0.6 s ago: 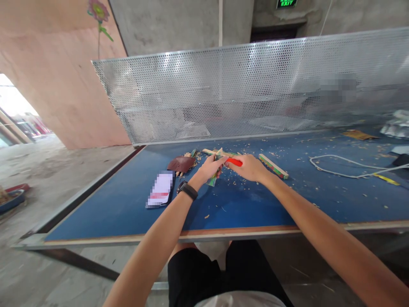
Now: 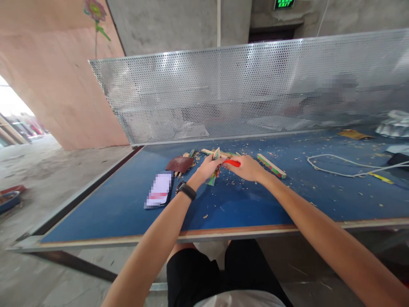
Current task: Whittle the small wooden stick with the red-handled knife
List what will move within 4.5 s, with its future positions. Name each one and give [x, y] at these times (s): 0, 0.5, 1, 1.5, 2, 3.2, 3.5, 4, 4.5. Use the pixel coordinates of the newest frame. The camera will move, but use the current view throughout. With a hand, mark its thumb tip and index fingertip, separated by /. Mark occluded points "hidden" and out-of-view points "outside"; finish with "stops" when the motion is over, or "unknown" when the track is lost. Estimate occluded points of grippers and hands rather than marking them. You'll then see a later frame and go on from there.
right hand: [224, 165]/[228, 170] [224, 163]/[228, 167] [224, 161]/[227, 161] stops

